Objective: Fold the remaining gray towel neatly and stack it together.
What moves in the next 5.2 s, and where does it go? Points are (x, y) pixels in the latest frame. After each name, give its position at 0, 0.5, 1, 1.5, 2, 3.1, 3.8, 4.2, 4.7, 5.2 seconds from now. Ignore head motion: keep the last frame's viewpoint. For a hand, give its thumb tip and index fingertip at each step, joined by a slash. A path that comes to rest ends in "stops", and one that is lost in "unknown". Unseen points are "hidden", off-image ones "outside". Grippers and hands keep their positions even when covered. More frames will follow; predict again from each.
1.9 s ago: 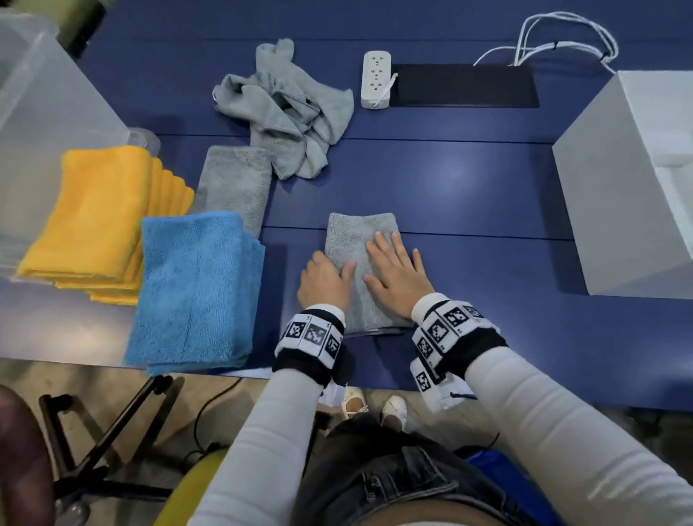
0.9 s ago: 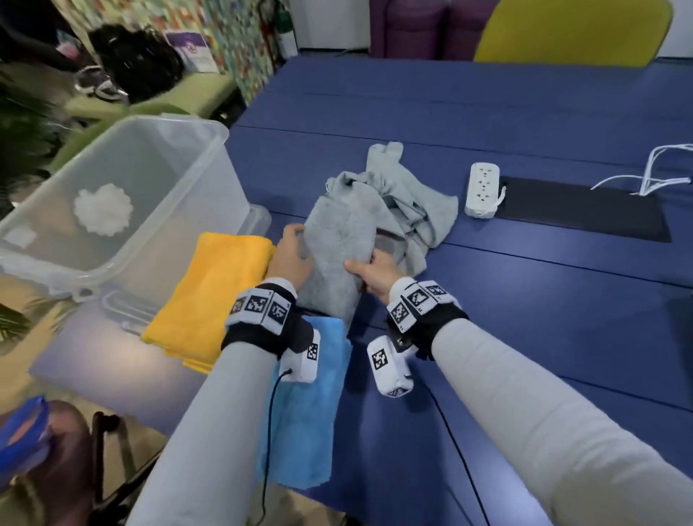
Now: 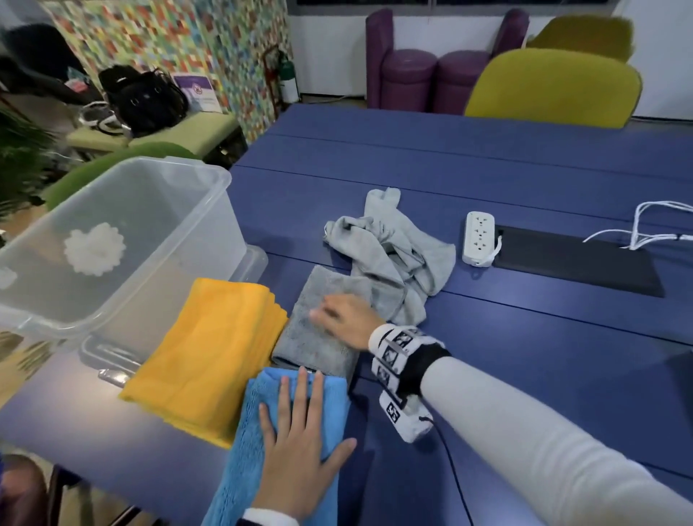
gray towel: (371, 249) (402, 297) (451, 371) (537, 504) outside (494, 418) (506, 449) (508, 449) (516, 469) (518, 472)

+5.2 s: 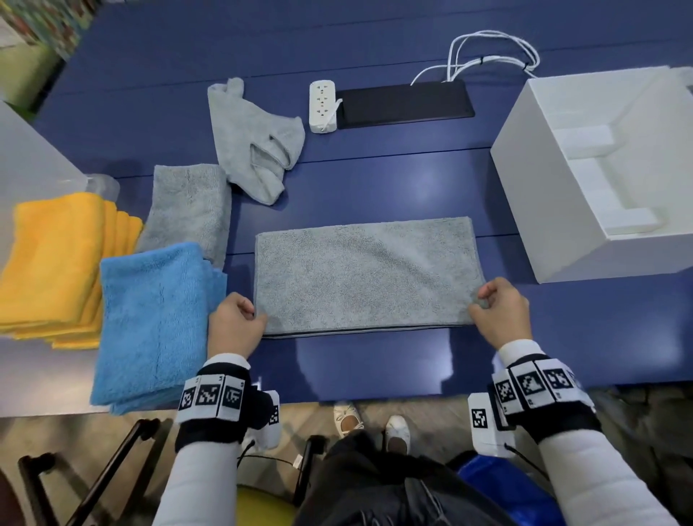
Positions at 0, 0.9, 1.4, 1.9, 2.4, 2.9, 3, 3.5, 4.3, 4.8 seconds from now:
gray towel: (366, 275) (363, 275) (363, 275) (363, 279) (368, 283) (332, 289) (333, 288) (332, 286) (320, 285) (321, 284)
left hand: (261, 309)/(254, 314) (326, 295)/(303, 260) (345, 262)/(328, 230) (352, 292)/(316, 256) (351, 303)/(319, 263) (348, 271)/(343, 266) (341, 274)/(335, 261) (330, 282)/(309, 239) (299, 269)/(302, 262) (292, 273)/(286, 255)
right hand: (480, 305)/(480, 298) (426, 273)/(435, 243) (387, 255)/(394, 226) (461, 291)/(484, 267) (468, 292)/(475, 293) (359, 284)/(352, 273) (387, 271)/(378, 261) (388, 282)/(404, 270) (308, 272)/(314, 280) (312, 301)/(322, 268)

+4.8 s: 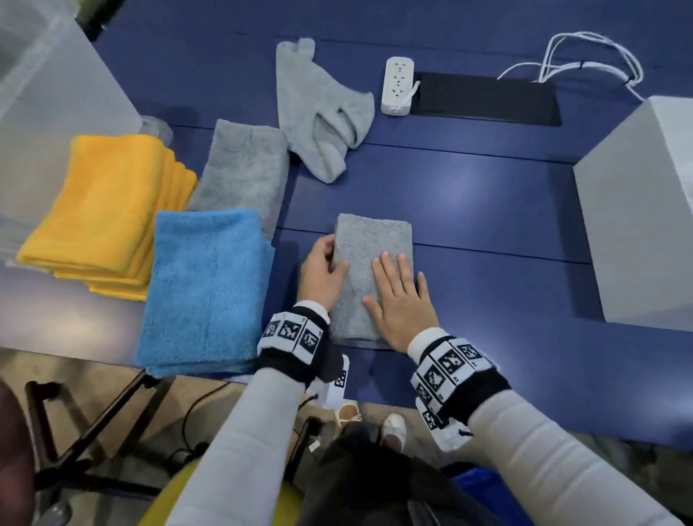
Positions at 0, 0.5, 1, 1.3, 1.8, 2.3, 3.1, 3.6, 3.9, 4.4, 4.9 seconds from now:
gray towel: (371, 278) (374, 279) (366, 280) (366, 279) (368, 288) (374, 285) (246, 164) stops
gray towel: (321, 111) (321, 111) (321, 111) (321, 111) (321, 111) (321, 111) (321, 111) (318, 111) (322, 112) (415, 168) (449, 245)
left hand: (345, 261)/(340, 240) (349, 265)/(333, 278) (339, 272)/(326, 277) (341, 275)/(330, 281) (359, 286)/(338, 276) (352, 284)/(350, 264) (212, 165)/(195, 136) (286, 195)/(261, 156) (285, 211)/(260, 157) (408, 141)/(395, 165) (440, 147)/(451, 156)
right hand: (366, 296)/(376, 261) (391, 370)/(386, 297) (399, 325)/(390, 302) (427, 330)/(415, 317) (396, 329)/(404, 314) (397, 288)/(408, 275) (252, 187)/(264, 181) (340, 137)/(335, 138) (361, 122)/(353, 114) (461, 125)/(456, 117) (496, 233)/(493, 189)

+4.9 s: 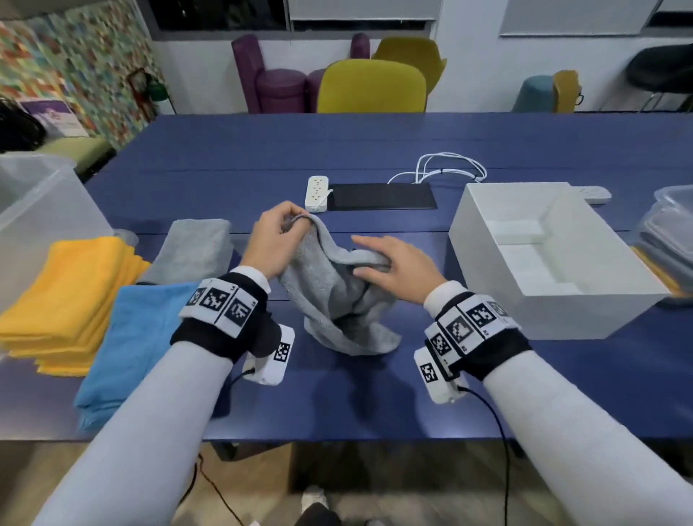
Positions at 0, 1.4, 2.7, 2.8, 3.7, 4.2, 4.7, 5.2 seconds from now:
gray towel: (338, 287) (333, 238) (341, 312) (340, 311) (338, 309) (347, 304) stops
left hand: (305, 218)/(309, 222) (270, 275)/(258, 266) (280, 270)/(277, 275) (277, 265)/(272, 268) (276, 269)/(269, 268) (345, 306)/(338, 278) (346, 317)/(329, 281) (301, 330)/(288, 307)
right hand: (353, 268)/(351, 242) (420, 221)/(423, 227) (423, 275)/(421, 282) (419, 269)/(419, 276) (413, 261)/(421, 266) (363, 297)/(352, 276) (374, 313)/(370, 293) (414, 338)/(423, 313)

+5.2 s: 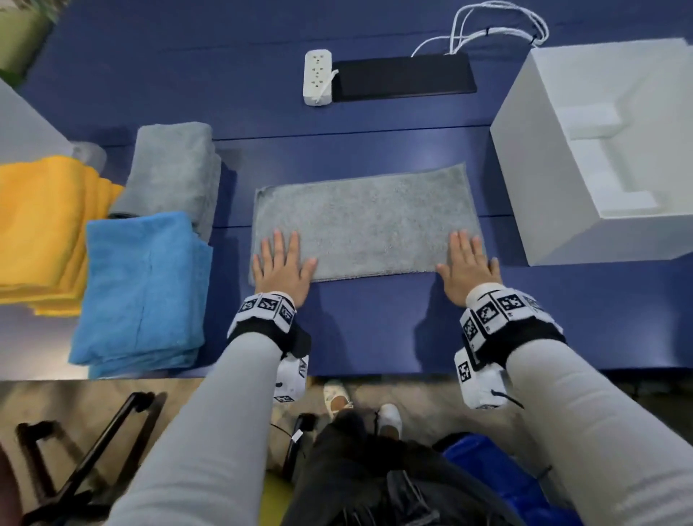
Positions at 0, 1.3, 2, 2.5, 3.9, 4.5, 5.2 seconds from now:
gray towel: (365, 226) (316, 247) (318, 248) (327, 235) (308, 252) (151, 135) (156, 165)
left hand: (312, 259)/(294, 232) (341, 210)/(333, 241) (336, 253)/(313, 212) (356, 239)/(353, 215) (289, 239)/(270, 251) (107, 120)/(117, 120) (183, 193)/(179, 168)
right hand: (443, 263)/(454, 234) (329, 250)/(337, 259) (369, 251)/(387, 241) (360, 227)/(367, 204) (318, 241)/(326, 244) (179, 126)/(192, 98) (188, 195)/(187, 169)

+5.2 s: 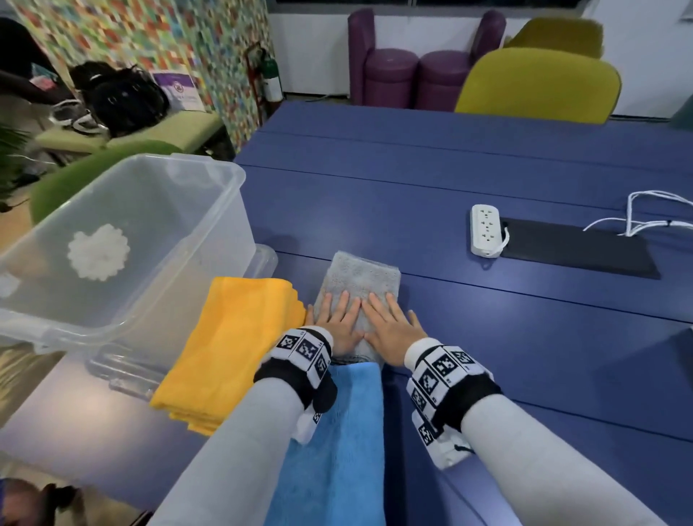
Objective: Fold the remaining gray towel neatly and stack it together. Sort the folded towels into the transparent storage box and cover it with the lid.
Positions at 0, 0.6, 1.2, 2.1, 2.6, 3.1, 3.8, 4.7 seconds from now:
transparent storage box: (121, 260) (121, 260) (206, 185) (639, 347) (671, 382) stops
stack of folded blue towels: (336, 450) (336, 450) (336, 450) (336, 450) (336, 450) (329, 447) (383, 523) (552, 269)
left hand: (360, 327)/(355, 297) (222, 261)/(163, 207) (177, 295)/(206, 253) (536, 369)/(560, 366) (339, 418)/(330, 394) (306, 412)/(279, 420) (374, 520)/(377, 495) (556, 233)/(519, 273)
right hand: (366, 332)/(365, 301) (344, 280)/(338, 255) (318, 242)/(285, 175) (659, 390)/(664, 381) (512, 420)/(522, 443) (355, 422)/(361, 432) (389, 512)/(410, 411) (555, 245)/(544, 269)

